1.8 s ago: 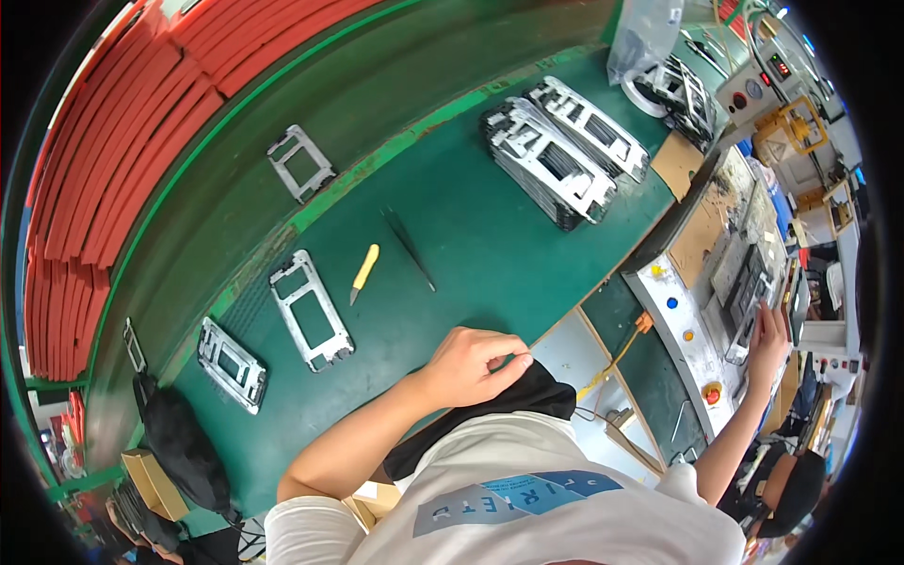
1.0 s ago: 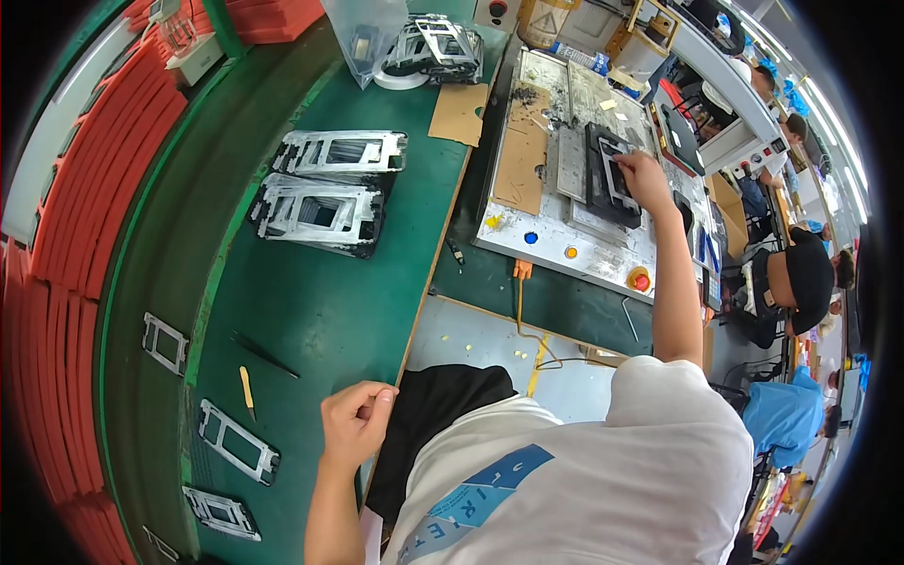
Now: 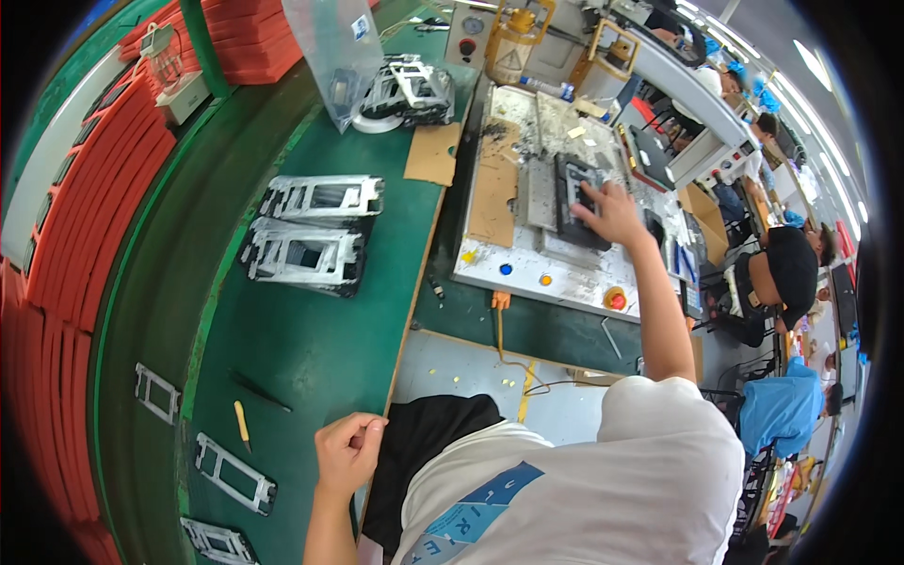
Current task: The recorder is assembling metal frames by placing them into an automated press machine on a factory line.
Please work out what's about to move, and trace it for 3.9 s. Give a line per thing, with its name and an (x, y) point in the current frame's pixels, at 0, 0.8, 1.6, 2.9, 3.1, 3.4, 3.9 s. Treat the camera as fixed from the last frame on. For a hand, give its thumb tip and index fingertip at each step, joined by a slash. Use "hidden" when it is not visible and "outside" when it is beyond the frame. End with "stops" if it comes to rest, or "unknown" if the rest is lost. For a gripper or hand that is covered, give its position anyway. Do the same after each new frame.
black fixture cover plate: (654, 229) (644, 227) (573, 196) stops
left hand: (376, 421)/(380, 424) (377, 422)/(378, 423) (379, 422)/(381, 423) (395, 406)/(394, 408) (396, 389)/(395, 399) (403, 394)/(405, 394) (643, 401)/(648, 389)
right hand: (576, 213)/(587, 189) (642, 215)/(651, 226) (509, 271)/(531, 278) (528, 325)/(530, 323) (526, 319)/(526, 298) (509, 313)/(511, 298) (524, 317)/(531, 312)

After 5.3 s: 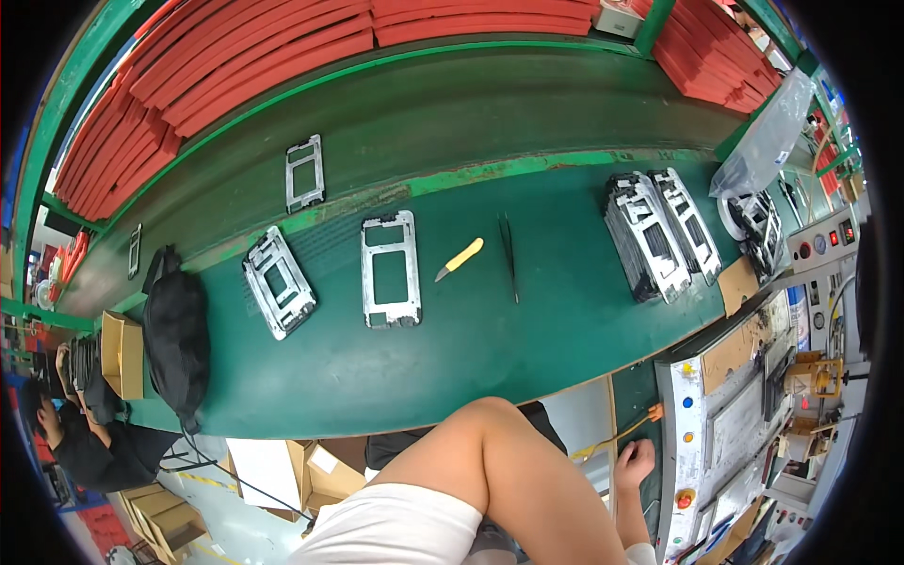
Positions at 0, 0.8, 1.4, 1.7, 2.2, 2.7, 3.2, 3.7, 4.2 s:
black fixture cover plate: (775, 381) (775, 381) (775, 381) (775, 381) (775, 381) (775, 381) (775, 381) (747, 415) (753, 481)
stack of metal frames: (646, 237) (646, 237) (646, 237) (634, 232) (640, 228) (613, 222) (606, 215) (615, 220) (603, 216)
stack of metal frames: (685, 225) (685, 225) (685, 225) (677, 219) (678, 215) (666, 235) stops
left hand: outside (693, 505)/(674, 500) (612, 259)/(594, 219) (642, 278)/(613, 221) (652, 277)/(613, 217) (592, 222)/(585, 187) (573, 216)/(565, 179) (604, 232)/(583, 187) (568, 206)/(569, 179)
right hand: (632, 443)/(632, 450) (633, 444)/(635, 445) (732, 320)/(727, 315) (741, 234)/(713, 216) (728, 223)/(689, 202) (712, 260)/(678, 229) (717, 324)/(725, 306) (761, 410)/(759, 427) (760, 478)/(759, 485)

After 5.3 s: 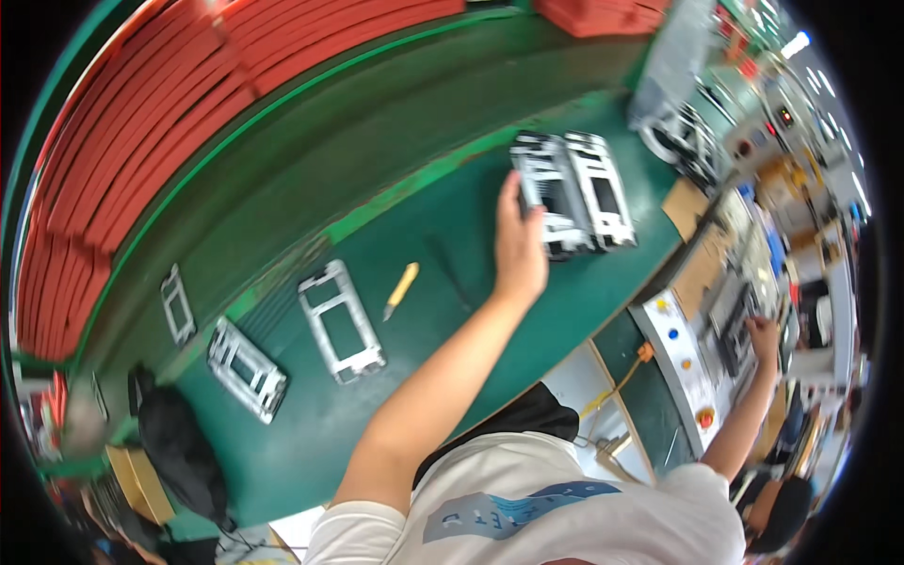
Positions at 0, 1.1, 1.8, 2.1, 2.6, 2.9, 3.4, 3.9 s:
silver metal frame: (743, 328) (346, 155) (352, 161) (347, 155) (375, 114) (323, 141) (344, 166) (332, 178)
stack of metal frames: (548, 195) (548, 207) (559, 169) (555, 164) (546, 155) (540, 149) (545, 169) (550, 192)
left hand: (534, 208)/(515, 175) (538, 209)/(518, 175) (592, 251)/(591, 235) (577, 220)/(552, 186) (562, 208)/(526, 174) (577, 226)/(561, 198) (560, 209)/(526, 176) (561, 207)/(533, 176)
right hand: (751, 320)/(754, 320) (526, 176)/(523, 167) (353, 147)/(347, 143) (359, 143)/(355, 136) (380, 95)/(377, 96) (308, 170)/(306, 172) (372, 147)/(358, 149) (400, 99)/(396, 93)

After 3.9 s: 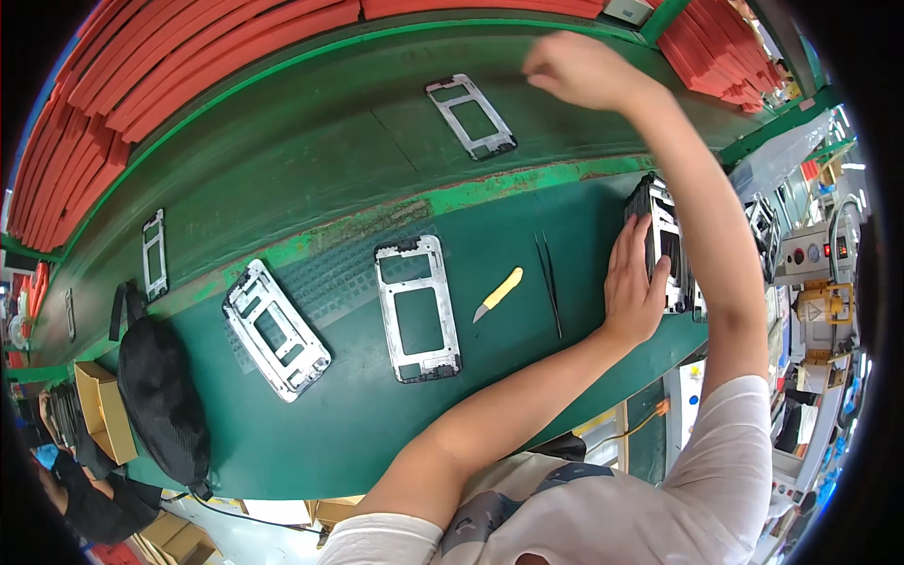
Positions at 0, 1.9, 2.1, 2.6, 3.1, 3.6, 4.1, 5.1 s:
black fixture cover plate: hidden (739, 460) (739, 460) (746, 449) (768, 407) stops
stack of metal frames: (658, 240) (634, 233) (635, 235) (633, 232) (636, 233) (634, 240) (638, 232) (636, 232)
left hand: (664, 259)/(646, 218) (608, 223)/(608, 194) (610, 225)/(608, 194) (603, 223)/(603, 190) (611, 224)/(609, 193) (612, 229)/(608, 196) (611, 236)/(609, 201) (626, 261)/(615, 211)
right hand: (543, 85)/(539, 76) (742, 408)/(746, 399) (731, 408)/(744, 399) (744, 440)/(737, 452) (717, 398)/(714, 418) (678, 400)/(679, 411) (622, 453)/(628, 458) (622, 455)/(627, 459)

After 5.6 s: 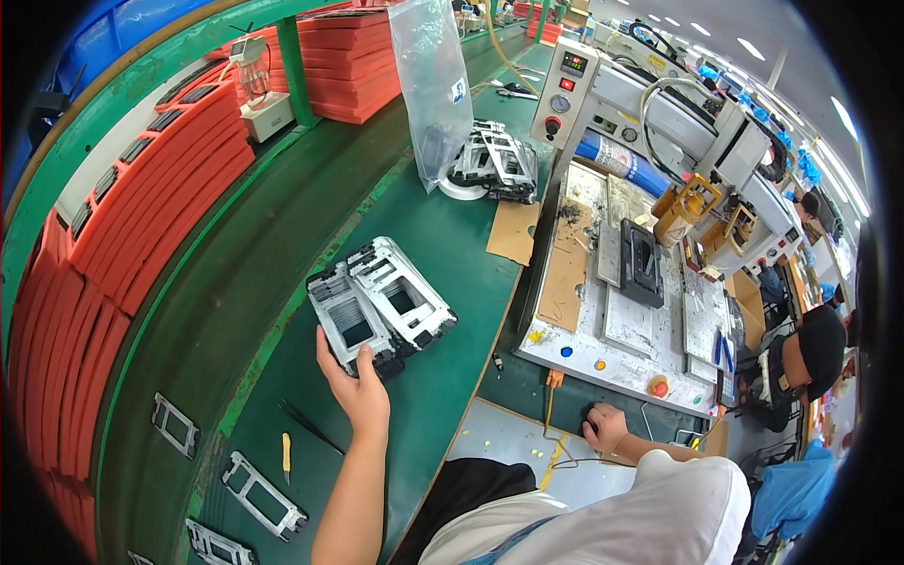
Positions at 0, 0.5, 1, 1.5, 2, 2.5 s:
stack of metal frames: (353, 320) (354, 318) (355, 316) (366, 307) (359, 311) (353, 315)

